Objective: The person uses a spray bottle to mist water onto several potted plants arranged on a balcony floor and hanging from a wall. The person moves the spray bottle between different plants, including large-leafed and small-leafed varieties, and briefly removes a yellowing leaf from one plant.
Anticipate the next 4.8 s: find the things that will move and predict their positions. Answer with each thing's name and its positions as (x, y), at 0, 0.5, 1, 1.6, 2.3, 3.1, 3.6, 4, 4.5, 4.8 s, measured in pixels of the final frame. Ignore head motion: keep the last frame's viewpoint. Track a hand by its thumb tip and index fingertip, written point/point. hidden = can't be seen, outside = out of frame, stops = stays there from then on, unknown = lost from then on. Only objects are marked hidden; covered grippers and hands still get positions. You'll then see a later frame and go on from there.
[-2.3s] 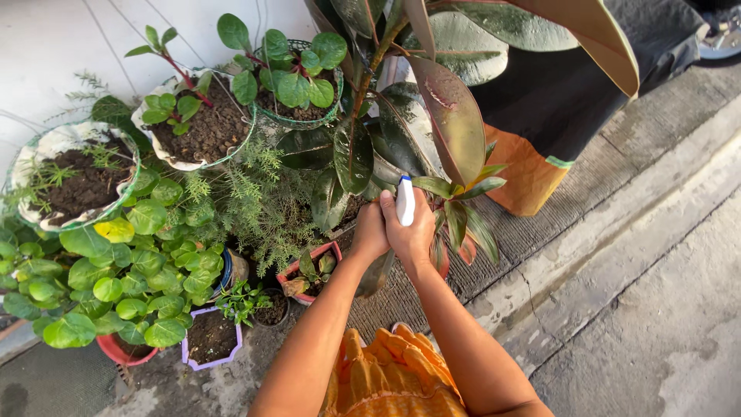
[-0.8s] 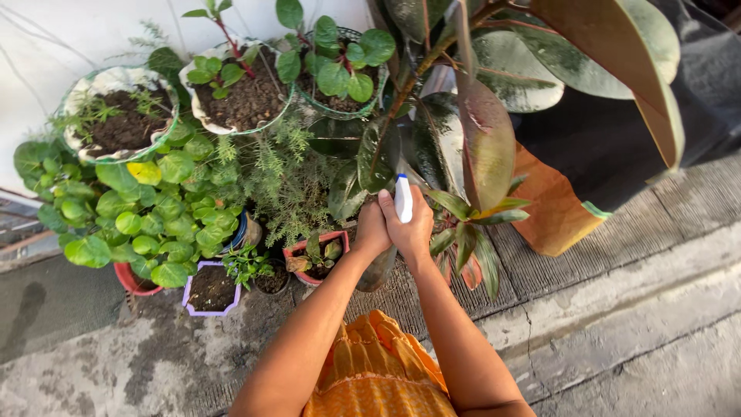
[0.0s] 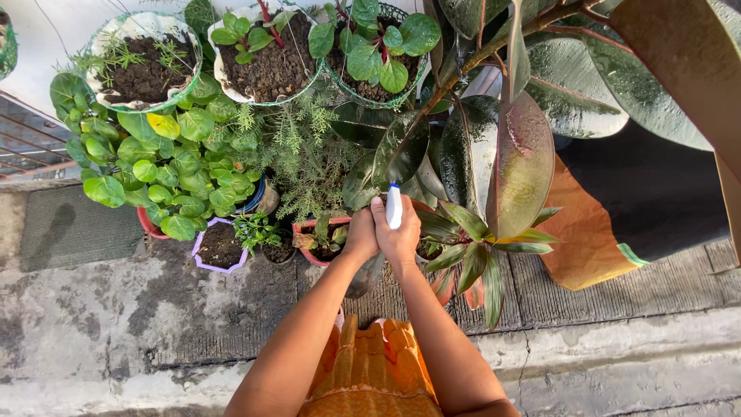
clear spray bottle with white head and blue nozzle: (394, 213) (385, 215) (348, 212) (334, 208) (330, 208) (334, 204) (330, 207) (319, 215) stops
left hand: (389, 217)/(389, 219) (380, 218)/(381, 221) (350, 218)/(350, 218) (337, 205)/(347, 214) (332, 209)/(333, 214) (337, 204)/(338, 213) (334, 214)/(332, 214) (323, 218)/(322, 216) (323, 224)/(323, 223) (321, 218)/(323, 219)
right hand: (375, 199)/(388, 200) (364, 200)/(377, 204) (325, 193)/(339, 199) (309, 187)/(322, 194) (311, 190)/(327, 204) (315, 185)/(331, 197) (310, 189)/(325, 198) (300, 199)/(312, 208) stops

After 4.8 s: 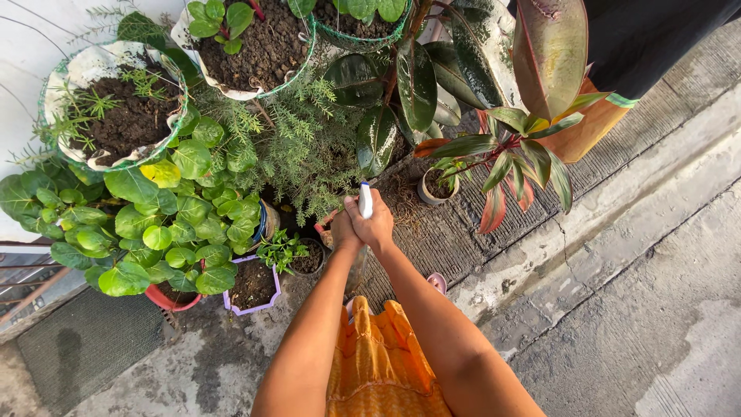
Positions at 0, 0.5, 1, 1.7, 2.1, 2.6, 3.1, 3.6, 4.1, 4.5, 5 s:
clear spray bottle with white head and blue nozzle: (366, 206) (372, 188) (417, 158) (443, 149) (448, 152) (436, 158) (434, 159) (438, 169) (423, 175) (424, 186) (474, 196)
left hand: (365, 205)/(364, 207) (376, 190)/(374, 189) (412, 158)/(413, 164) (442, 155)/(435, 156) (446, 156)/(442, 158) (432, 160)/(431, 165) (432, 165)/(426, 169) (436, 177)/(428, 180) (420, 183)/(412, 184) (415, 182)/(416, 191) (468, 185)/(463, 192)
right hand: (346, 198)/(360, 200) (354, 179)/(369, 177) (400, 146)/(416, 147) (432, 134)/(442, 133) (439, 137)/(449, 137) (425, 149)/(438, 140) (422, 151)/(435, 146) (426, 160)/(439, 155) (410, 165)/(423, 166) (411, 172)/(427, 176) (468, 178)/(483, 187)

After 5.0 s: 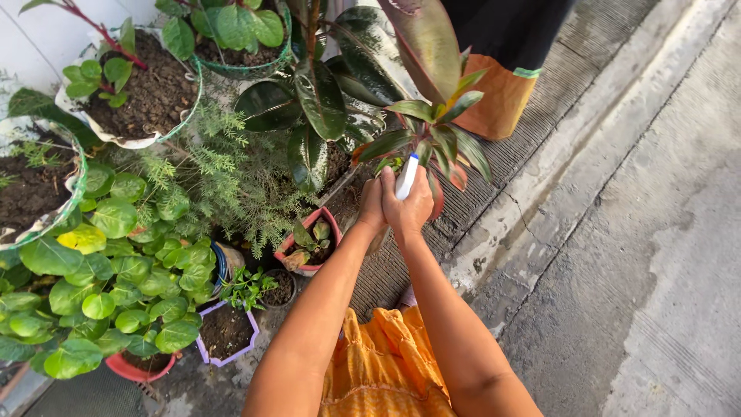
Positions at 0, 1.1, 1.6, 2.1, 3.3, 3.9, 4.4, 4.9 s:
clear spray bottle with white head and blue nozzle: (405, 184) (410, 193) (407, 204) (390, 203) (419, 206) (427, 194) (427, 210) (436, 215)
left hand: (400, 176)/(399, 184) (410, 192)/(404, 198) (411, 215)/(408, 204) (396, 227)/(391, 214) (418, 237)/(413, 206) (413, 221)/(412, 180) (418, 233)/(415, 192) (431, 227)/(430, 186)
right hand: (387, 168)/(405, 172) (395, 181)/(412, 189) (391, 191)/(409, 198) (377, 195)/(389, 197) (403, 196)/(412, 195) (417, 184)/(424, 188) (413, 204)/(422, 206) (422, 212)/(431, 211)

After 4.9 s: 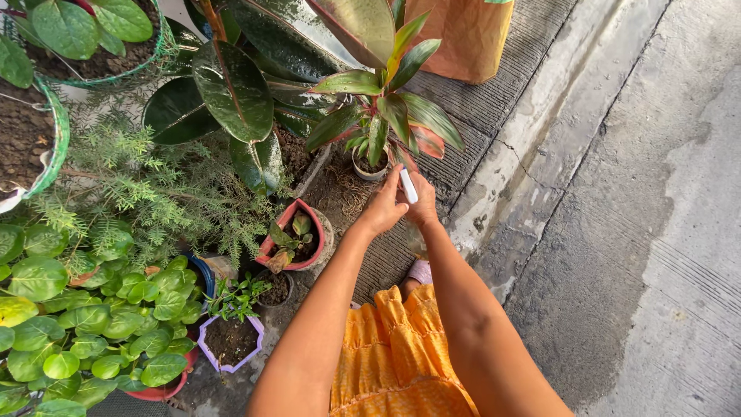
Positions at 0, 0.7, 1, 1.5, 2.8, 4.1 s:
clear spray bottle with white head and blue nozzle: (410, 191) (370, 190) (358, 192) (371, 194) (375, 155) (139, 258)
left hand: (405, 207)/(397, 162) (372, 204)/(351, 166) (360, 206)/(338, 172) (368, 217)/(351, 179) (377, 181)/(350, 149) (146, 241)/(152, 234)
right hand: (396, 189)/(406, 187) (357, 191)/(368, 186) (345, 196)/(352, 181) (361, 190)/(374, 191) (360, 149)/(370, 149) (92, 294)/(94, 261)

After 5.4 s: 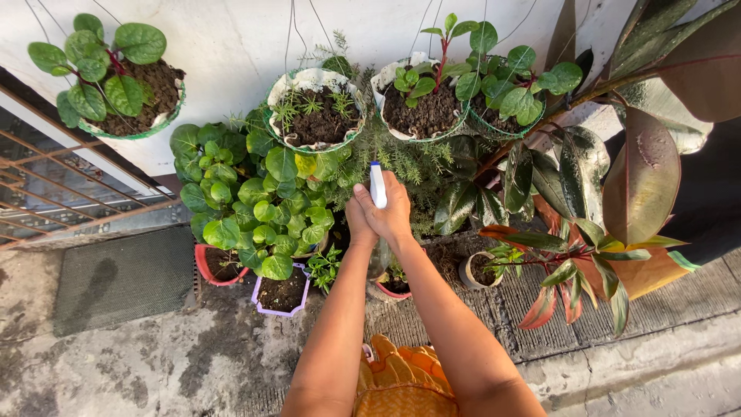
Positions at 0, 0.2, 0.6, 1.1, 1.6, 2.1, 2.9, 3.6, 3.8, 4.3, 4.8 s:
clear spray bottle with white head and blue nozzle: (379, 191) (380, 183) (391, 157) (392, 147) (388, 158) (388, 184) (395, 194) (383, 200) (384, 201) (404, 205) (428, 199)
left hand: (381, 191)/(381, 192) (383, 181)/(383, 187) (389, 158)/(389, 168) (393, 146)/(393, 155) (386, 155)/(386, 162) (389, 187)/(387, 188) (393, 192)/(393, 196) (381, 198)/(381, 194) (382, 200)/(381, 197) (400, 204)/(401, 210) (421, 199)/(420, 204)
right hand: (354, 187)/(372, 188) (357, 179)/(375, 179) (368, 152)/(387, 154) (372, 143)/(390, 144) (369, 158)/(382, 157) (368, 180)/(382, 184) (377, 187)/(387, 192) (365, 199)/(375, 188) (365, 202)/(376, 191) (388, 198)/(400, 207) (418, 186)/(427, 188)

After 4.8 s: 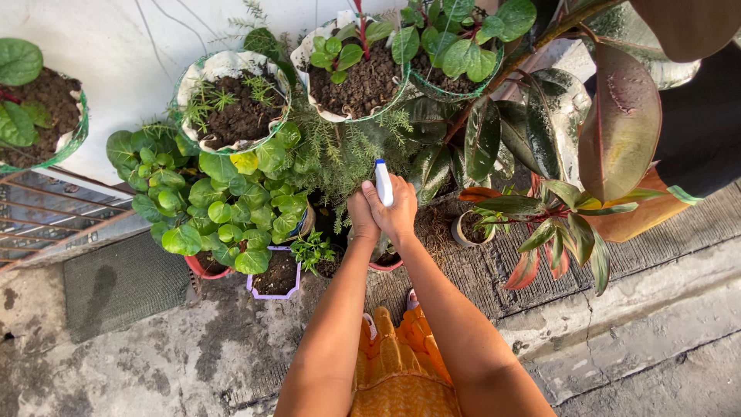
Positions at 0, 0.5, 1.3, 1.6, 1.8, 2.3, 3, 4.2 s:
clear spray bottle with white head and blue nozzle: (384, 190) (402, 169) (401, 178) (387, 190) (374, 196) (366, 187) (364, 196) (355, 207)
left hand: (381, 187)/(382, 192) (388, 164)/(394, 176) (397, 175)/(399, 178) (370, 186)/(380, 181) (358, 189)/(365, 181) (376, 215)/(347, 181) (376, 227)/(358, 200) (375, 246)/(359, 225)
right hand: (363, 183)/(377, 181) (385, 161)/(399, 161) (383, 167)/(396, 165) (372, 188)/(378, 184) (355, 193)/(359, 187) (347, 182)/(353, 183) (349, 192)/(355, 190) (340, 209)/(349, 207)

